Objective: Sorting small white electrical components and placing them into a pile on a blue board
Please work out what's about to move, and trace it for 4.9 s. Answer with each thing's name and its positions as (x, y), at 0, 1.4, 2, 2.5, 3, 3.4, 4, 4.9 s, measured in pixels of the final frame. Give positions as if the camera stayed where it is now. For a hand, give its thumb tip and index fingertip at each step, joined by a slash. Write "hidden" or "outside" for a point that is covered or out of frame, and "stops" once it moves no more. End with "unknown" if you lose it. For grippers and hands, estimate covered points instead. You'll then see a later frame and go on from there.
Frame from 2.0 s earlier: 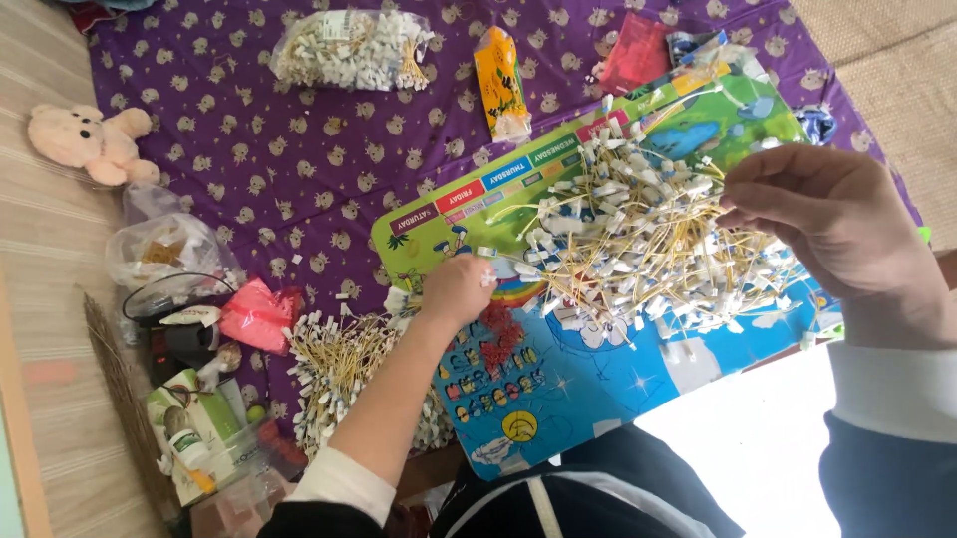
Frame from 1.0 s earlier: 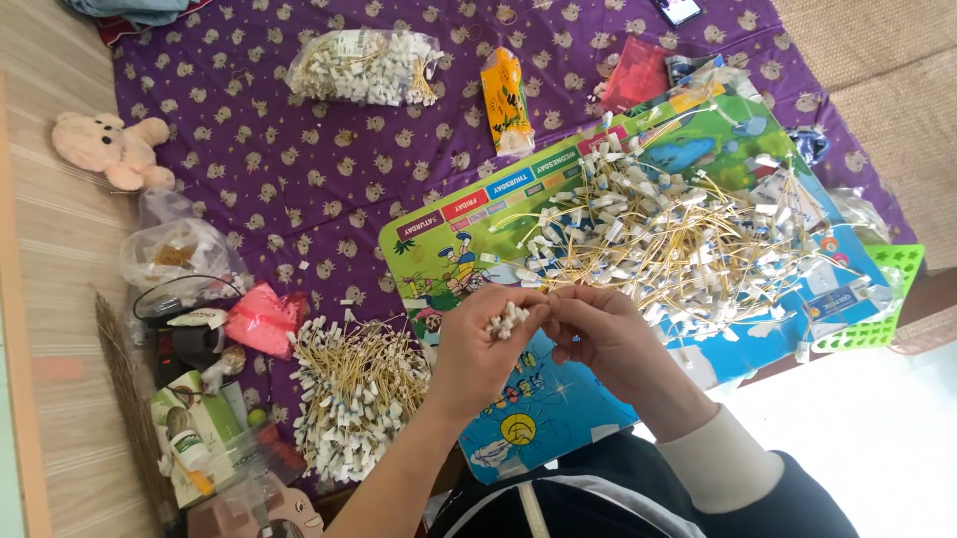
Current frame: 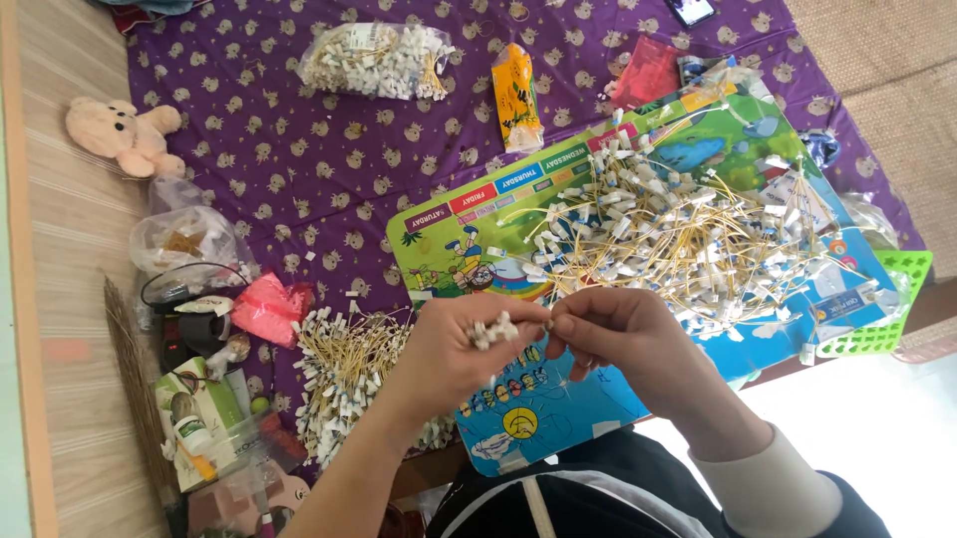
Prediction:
bundle of yellow wires with white connectors: (490, 332) (454, 281) (499, 274) (484, 349) (487, 346) (490, 351) (469, 338) (377, 299)
yellow wire with white connector: hidden (546, 196) (537, 267) (530, 307) (529, 322) (529, 323) (520, 340) hidden
left hand: (535, 325)/(550, 314) (505, 290)/(504, 292) (540, 262)/(541, 253) (526, 325)/(533, 316) (516, 328)/(530, 317) (519, 331)/(529, 322) (511, 339)/(523, 340) (351, 262)/(322, 300)
right hand: (552, 325)/(543, 333) (553, 180)/(545, 177) (543, 266)/(534, 274) (533, 320)/(525, 328) (537, 330)/(530, 333) (533, 330)/(523, 335) (527, 347)/(524, 358) (665, 222)/(662, 220)

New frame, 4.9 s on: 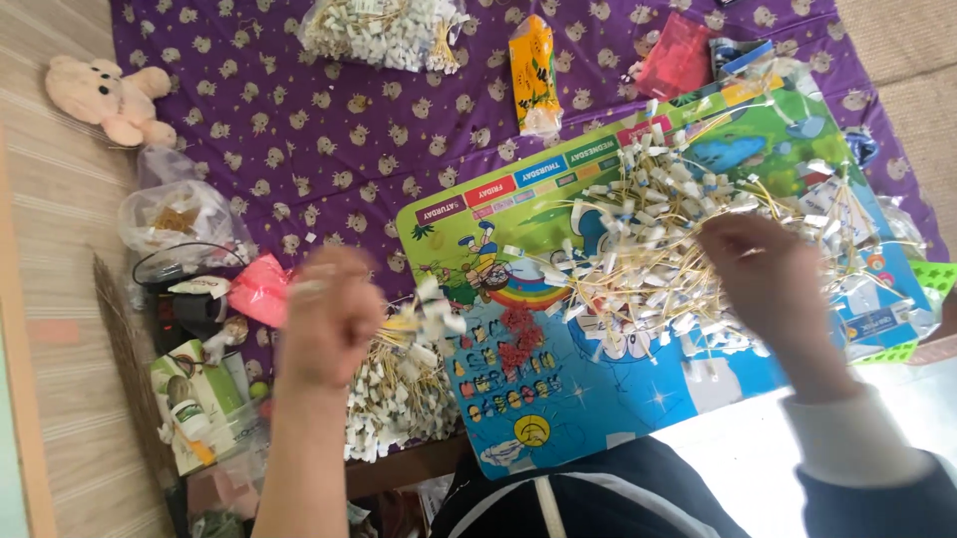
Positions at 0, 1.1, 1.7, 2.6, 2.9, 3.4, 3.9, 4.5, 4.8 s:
bundle of yellow wires with white connectors: (396, 320) (528, 299) (549, 340) (550, 329) (466, 333) (484, 289) (494, 269) (523, 334) (525, 356)
yellow wire with white connector: (697, 230) (565, 287) (598, 326) (596, 335) hidden hidden hidden hidden hidden
yellow wire with white connector: hidden hidden hidden hidden (723, 242) (726, 237) (594, 281) (580, 325) (589, 346)
left hand: (368, 277)/(336, 320) (568, 293)/(573, 295) (590, 327)/(604, 323) (585, 365)/(588, 331) (399, 252)/(434, 261) (496, 297)/(498, 304) (515, 277)/(522, 274) (571, 326)/(578, 318) (580, 345)/(585, 340)
right hand: (707, 238)/(704, 235) (563, 296)/(554, 297) (610, 334)/(596, 323) (617, 331)/(598, 333) (719, 241)/(721, 233) (738, 237)/(735, 223) (613, 293)/(600, 288) (592, 324)/(575, 315) (606, 353)/(597, 305)

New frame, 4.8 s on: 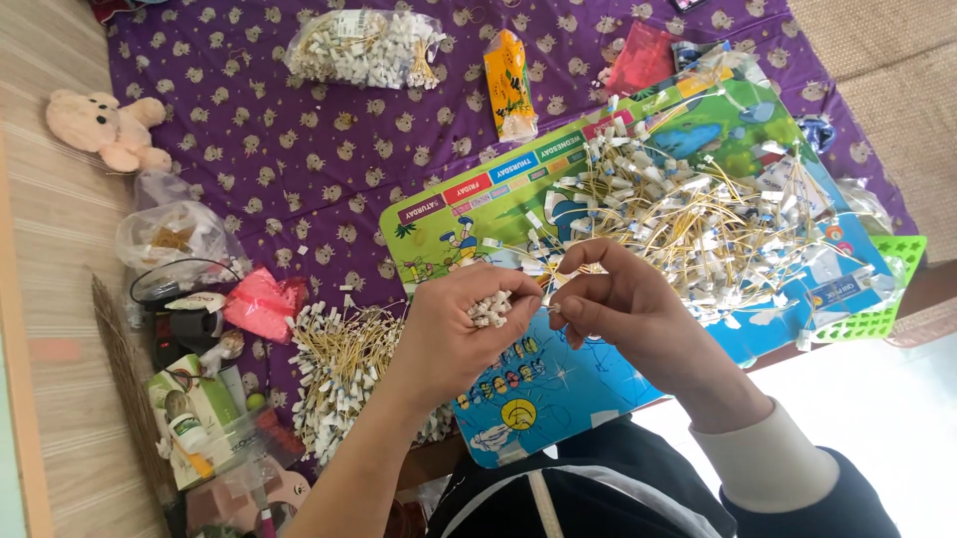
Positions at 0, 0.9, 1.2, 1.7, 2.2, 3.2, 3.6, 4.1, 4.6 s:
bundle of yellow wires with white connectors: (489, 311) (501, 341) (510, 367) (443, 311) (443, 321) (470, 346) (500, 364) (501, 364) (499, 376)
yellow wire with white connector: (549, 302) (548, 333) (558, 342) (562, 348) (559, 351) (531, 350) (553, 346) (560, 350) (562, 351)
left hand: (537, 296)/(542, 293) (528, 352)/(532, 332) (532, 358)/(539, 346) (536, 345)/(542, 342) (550, 363)/(546, 360) (517, 338)/(525, 343) (545, 340)/(552, 329) (553, 349)/(562, 347) (551, 361)/(555, 352)
right hand: (566, 310)/(558, 269) (569, 329)/(559, 311) (572, 333)/(569, 313) (574, 342)/(569, 317) (561, 354)/(561, 334) (552, 354)/(533, 342) (557, 338)/(540, 350) (565, 343)/(567, 325) (579, 347)/(574, 312)

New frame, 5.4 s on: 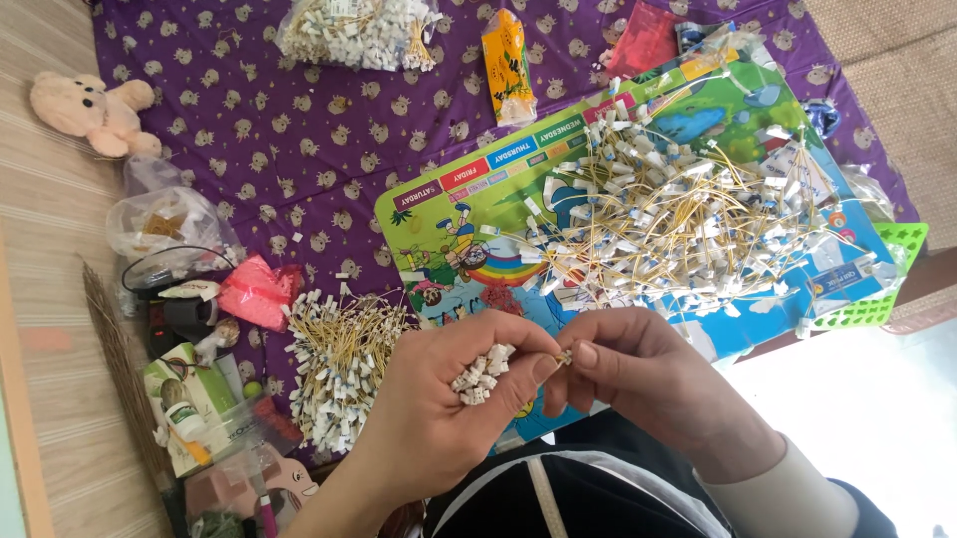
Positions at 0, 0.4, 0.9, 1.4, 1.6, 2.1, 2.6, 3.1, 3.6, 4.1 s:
bundle of yellow wires with white connectors: (480, 375) (477, 372) (487, 382) (482, 382) (483, 380) (468, 349) (482, 334) (370, 315) (431, 312) (448, 304)
yellow wire with white connector: (562, 359) (562, 368) (550, 350) (551, 345) (550, 341) (544, 335) (522, 355) (353, 362) hidden hidden
yellow wire with white connector: hidden hidden hidden hidden hidden hidden hidden hidden (542, 192) (626, 230)
left hand: (552, 363)/(555, 364) (547, 358)/(549, 354) (541, 355)/(547, 342) (529, 351)/(548, 331) (530, 346)/(549, 330) (528, 341)/(548, 324) (518, 360)/(512, 345) (269, 260)/(310, 294) (498, 299)/(495, 302) (526, 303)/(512, 289)
right hand: (577, 350)/(556, 373) (583, 368)/(560, 363) (564, 353)/(553, 360) (563, 345)/(549, 353) (561, 340)/(552, 354) (556, 335)/(547, 343) (529, 350)/(524, 365) (513, 236)/(515, 235) (549, 176)/(539, 168) (640, 235)/(640, 240)

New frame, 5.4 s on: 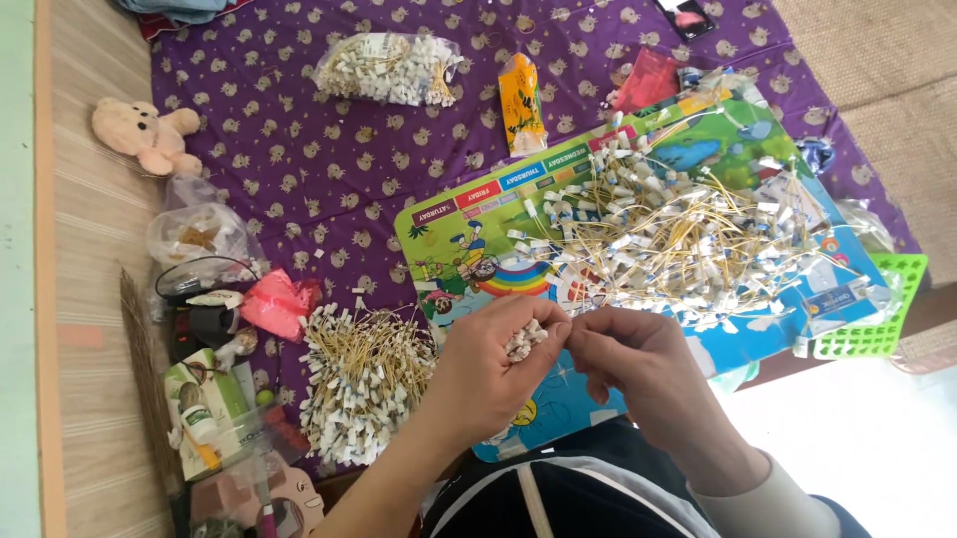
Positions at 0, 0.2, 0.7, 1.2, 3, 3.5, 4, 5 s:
bundle of yellow wires with white connectors: (522, 341) (517, 342) (525, 356) (524, 365) (368, 321) (459, 414) (468, 401) (501, 351)
yellow wire with white connector: hidden hidden hidden hidden (805, 206) hidden hidden (551, 338)
left hand: (567, 327)/(565, 337) (567, 339)/(576, 329) (563, 355)/(571, 351) (553, 359)/(572, 340) (295, 278)/(317, 303) (482, 417)/(473, 412) (479, 403)/(464, 417) (542, 339)/(548, 335)
right hand: (570, 335)/(564, 348) (580, 334)/(566, 343) (584, 348)/(577, 297) (577, 344)/(563, 360) (821, 181)/(821, 176) (954, 471)/(932, 446) unknown

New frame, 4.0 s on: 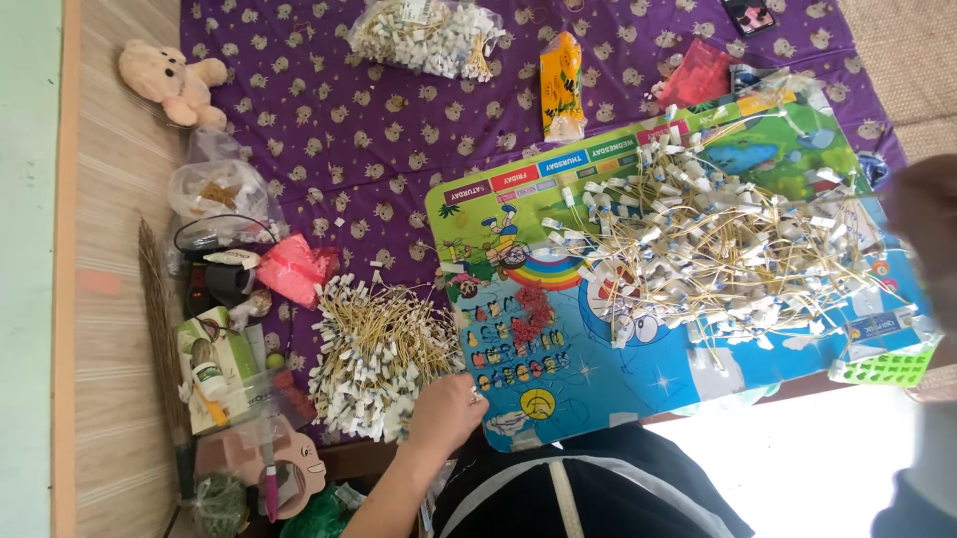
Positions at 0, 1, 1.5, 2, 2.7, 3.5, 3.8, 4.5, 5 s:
bundle of yellow wires with white connectors: (470, 396) (518, 363) (535, 377) (538, 333) (432, 223) (493, 248) (553, 234) (539, 281) (547, 306)
yellow wire with white connector: hidden hidden hidden hidden hidden (803, 112) (602, 225) (590, 267) (590, 275)
left hand: (481, 400)/(465, 412) (562, 356)/(569, 351) (561, 362)/(580, 346) (573, 349)/(580, 336) (306, 175)/(353, 195) (547, 247)/(546, 248) (576, 231)/(576, 235) (585, 261)/(591, 256) (575, 288)/(587, 274)

